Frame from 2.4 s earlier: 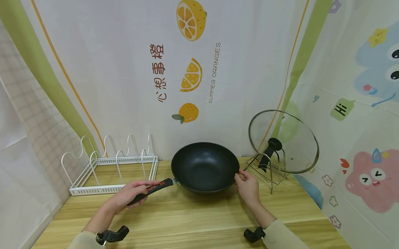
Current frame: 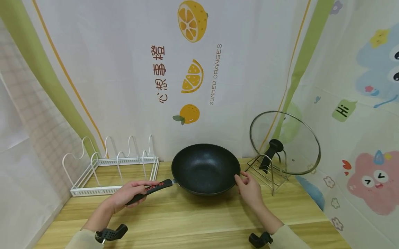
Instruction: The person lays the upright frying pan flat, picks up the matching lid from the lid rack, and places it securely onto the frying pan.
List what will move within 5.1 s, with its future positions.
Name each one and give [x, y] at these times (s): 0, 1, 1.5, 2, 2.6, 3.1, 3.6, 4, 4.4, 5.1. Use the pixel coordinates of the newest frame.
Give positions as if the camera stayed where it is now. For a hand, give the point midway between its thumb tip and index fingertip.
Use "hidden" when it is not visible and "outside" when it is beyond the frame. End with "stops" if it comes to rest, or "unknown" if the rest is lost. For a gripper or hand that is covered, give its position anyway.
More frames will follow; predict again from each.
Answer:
right hand: [235, 174] [258, 155] [271, 153] [271, 157] [272, 152] [266, 149] [261, 149] [261, 148] [261, 148] [264, 146]

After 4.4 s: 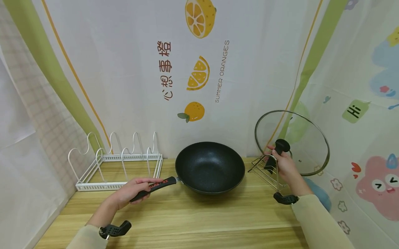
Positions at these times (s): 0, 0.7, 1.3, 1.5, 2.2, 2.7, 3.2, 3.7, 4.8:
glass lid with black handle: [292, 142] [294, 141] [300, 135] [302, 132] [309, 121] [310, 114] [300, 120] [290, 127] [266, 135]
right hand: [267, 148] [269, 146] [273, 140] [275, 138] [280, 129] [281, 124] [277, 125] [271, 126] [253, 131]

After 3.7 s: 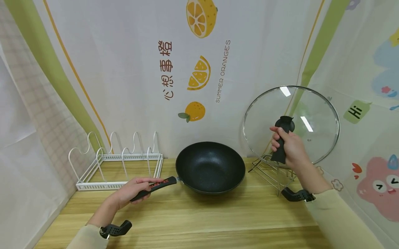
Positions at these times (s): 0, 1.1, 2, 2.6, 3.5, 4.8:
glass lid with black handle: [291, 127] [267, 136] [251, 142] [242, 145] [232, 153] [222, 161]
right hand: [272, 127] [254, 131] [241, 135] [232, 138] [222, 145] [214, 149]

